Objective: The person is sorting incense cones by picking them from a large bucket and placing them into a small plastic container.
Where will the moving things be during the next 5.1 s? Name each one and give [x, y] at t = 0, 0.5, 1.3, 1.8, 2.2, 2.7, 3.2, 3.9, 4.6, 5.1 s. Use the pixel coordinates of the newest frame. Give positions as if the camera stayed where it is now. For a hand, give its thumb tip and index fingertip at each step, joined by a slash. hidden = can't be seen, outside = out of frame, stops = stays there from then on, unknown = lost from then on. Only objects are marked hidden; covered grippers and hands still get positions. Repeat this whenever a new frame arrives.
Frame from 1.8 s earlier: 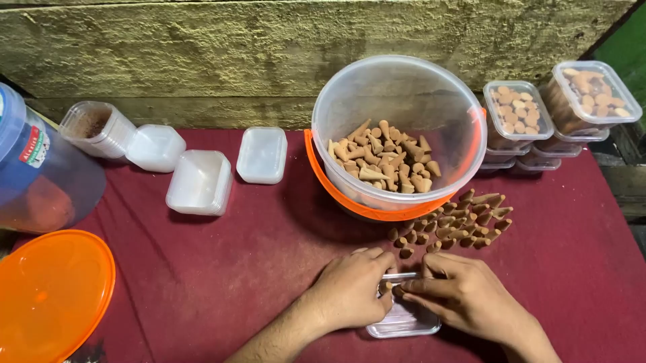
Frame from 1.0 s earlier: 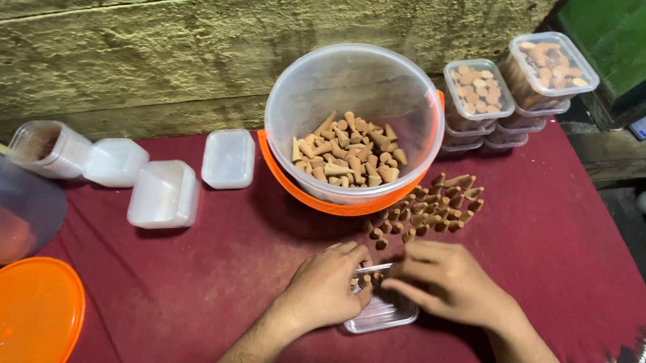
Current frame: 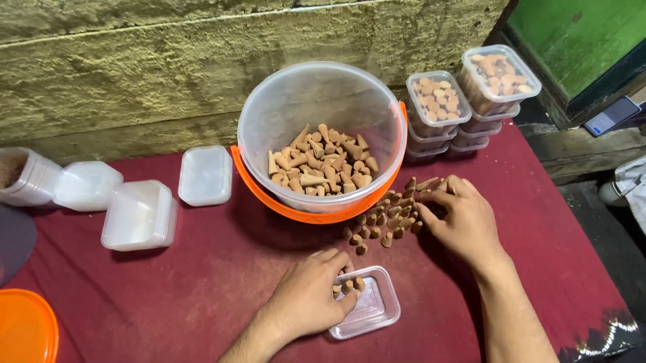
brown incense cone: hidden [420, 204] [375, 287] hidden hidden hidden [374, 279] stops
brown incense cone: hidden hidden hidden hidden hidden hidden hidden hidden [431, 219] [414, 257]
left hand: [356, 294]/[347, 283] [357, 296]/[345, 285] [357, 296]/[346, 279] [357, 296]/[346, 277] [360, 293]/[344, 283] [357, 295]/[343, 282] [355, 294]/[343, 284] [366, 277]/[350, 270] [363, 265]/[347, 265] [367, 271]/[362, 246]
right hand: [418, 208]/[423, 197] [418, 207]/[417, 199] [379, 300]/[374, 288] [372, 296]/[394, 294] [369, 291]/[394, 295] [374, 287]/[391, 288] [429, 244]/[425, 233] [428, 231]/[432, 219] [431, 232]/[431, 211] [423, 264]/[419, 252]

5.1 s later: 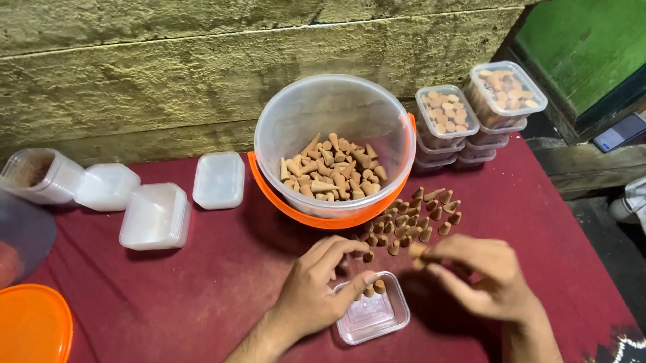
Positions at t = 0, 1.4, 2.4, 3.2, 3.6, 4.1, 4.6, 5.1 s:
brown incense cone: [420, 264] [387, 299] hidden hidden [391, 302] stops
brown incense cone: [418, 250] [364, 266] [380, 277] [377, 304] stops
brown incense cone: hidden hidden hidden hidden hidden [397, 246] [396, 249] [382, 274]
brown incense cone: hidden hidden hidden hidden hidden hidden [362, 250] [381, 285]
left hand: [373, 277]/[368, 252] [362, 271]/[371, 256] [379, 281]/[375, 271] [363, 266]/[367, 251] [358, 257]/[358, 248] [356, 261]/[362, 245] [349, 262]/[362, 250] [386, 291]/[383, 277]
right hand: [428, 272]/[425, 260] [395, 310]/[395, 302] [392, 284]/[394, 276] [382, 310]/[382, 305] [398, 287]/[392, 276] [401, 253]/[395, 242] [407, 260]/[398, 247] [396, 298]/[397, 287]

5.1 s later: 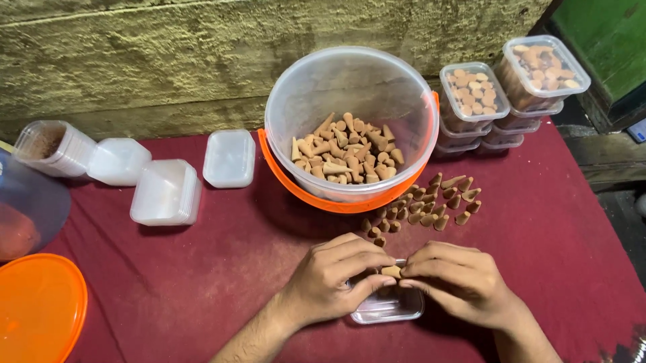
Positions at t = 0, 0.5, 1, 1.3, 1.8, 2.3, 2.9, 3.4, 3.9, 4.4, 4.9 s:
brown incense cone: [392, 260] [374, 290] stops
brown incense cone: [391, 272] [367, 242] [366, 242] [375, 249] [387, 266] [360, 293] stops
brown incense cone: hidden hidden hidden hidden hidden hidden hidden [411, 221] [401, 229] [401, 296] [398, 300]
left hand: [396, 279]/[393, 264] [365, 248]/[369, 237] [363, 247]/[368, 238] [375, 258]/[375, 246] [391, 281]/[381, 260] [361, 244]/[364, 235] [367, 250]/[367, 243] [361, 237]/[359, 226] [368, 238]/[371, 227] [364, 237]/[366, 220] [364, 236]/[371, 215]
right hand: [406, 286]/[407, 275] [384, 304]/[370, 293] [382, 306]/[363, 291] [401, 286]/[397, 276] [396, 277]/[400, 268] [364, 304]/[363, 293] [357, 304]/[360, 291] [411, 234]/[411, 222] [413, 238]/[407, 233] [407, 305]/[402, 299] [399, 304]/[405, 305]

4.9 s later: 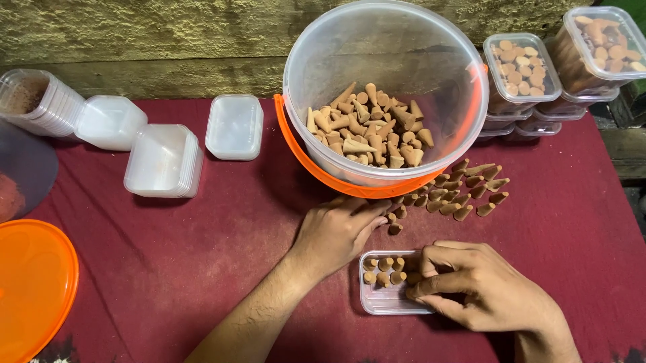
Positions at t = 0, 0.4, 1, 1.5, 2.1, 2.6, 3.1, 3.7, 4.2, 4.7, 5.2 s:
brown incense cone: hidden hidden hidden hidden [397, 213] [393, 257] [397, 299] [385, 291] [382, 294] hidden hidden
brown incense cone: hidden hidden hidden hidden [420, 202] [439, 213] [430, 286] [423, 285] hidden hidden hidden
left hand: [379, 222]/[389, 201] [378, 219]/[384, 204] [376, 217]/[372, 212] [374, 217]/[374, 213] [387, 220]/[394, 214] [391, 261]/[395, 257] [398, 302]/[400, 299] [386, 288]/[386, 277] [382, 242]/[386, 235] [379, 233]/[382, 218] [379, 234]/[382, 221]
right hand: [417, 300]/[421, 299] [421, 253]/[419, 239] [402, 231]/[400, 224] [406, 232]/[400, 228] [427, 208]/[421, 200] [445, 221]/[451, 210] [445, 297]/[445, 287] [440, 297]/[436, 290] [444, 276]/[433, 286] [365, 310]/[370, 295] [376, 308]/[384, 304]

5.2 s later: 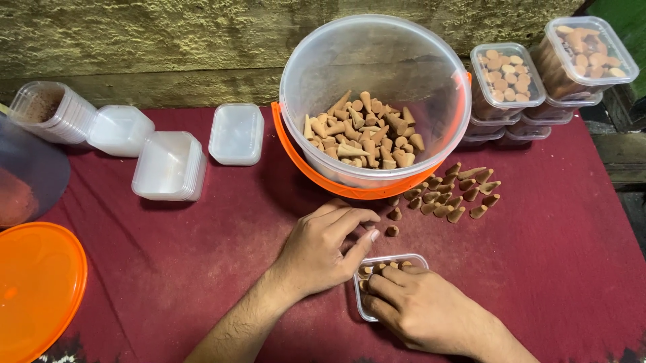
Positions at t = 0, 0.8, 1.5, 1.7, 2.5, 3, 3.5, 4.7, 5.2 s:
small open clear plastic container: [393, 287] [397, 289] [391, 296] [390, 292] [391, 309] stops
left hand: [373, 233]/[375, 222] [375, 235]/[379, 221] [377, 246]/[382, 235] [381, 263]/[376, 261] [377, 323]/[371, 313] [397, 335]/[397, 342] [412, 346]/[401, 333] [384, 321]/[377, 309] [383, 328]/[388, 314]
right hand: [372, 306]/[380, 303] [376, 326]/[395, 321] outside/[390, 329] [391, 343]/[394, 330] [456, 354]/[458, 353] [439, 354]/[435, 344] [474, 351]/[449, 334] [395, 320]/[399, 320] [439, 280]/[439, 265]

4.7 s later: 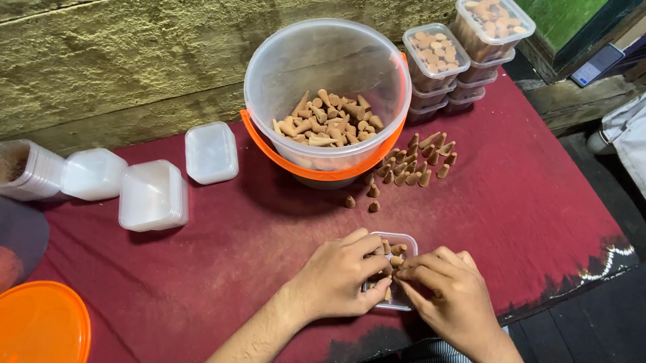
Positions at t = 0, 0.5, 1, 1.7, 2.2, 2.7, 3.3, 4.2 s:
brown incense cone: hidden hidden [408, 182] [412, 196] [387, 252] [372, 220] [417, 231] [401, 270]
long brown incense cone: hidden hidden hidden hidden [372, 249] [356, 223] [361, 218] [371, 229]
left hand: [388, 281]/[380, 272] [389, 285]/[390, 272] [379, 256]/[369, 252] [373, 251]/[367, 248] [380, 263]/[384, 239] [366, 234]/[360, 211] [360, 229]/[353, 215] [370, 239]/[365, 225]
right hand: [398, 280]/[402, 279] [426, 234]/[424, 221] [409, 188]/[409, 172] [425, 202]/[424, 199] [386, 252]/[389, 245] [376, 219]/[382, 213] [423, 244]/[429, 234] [405, 285]/[409, 262]

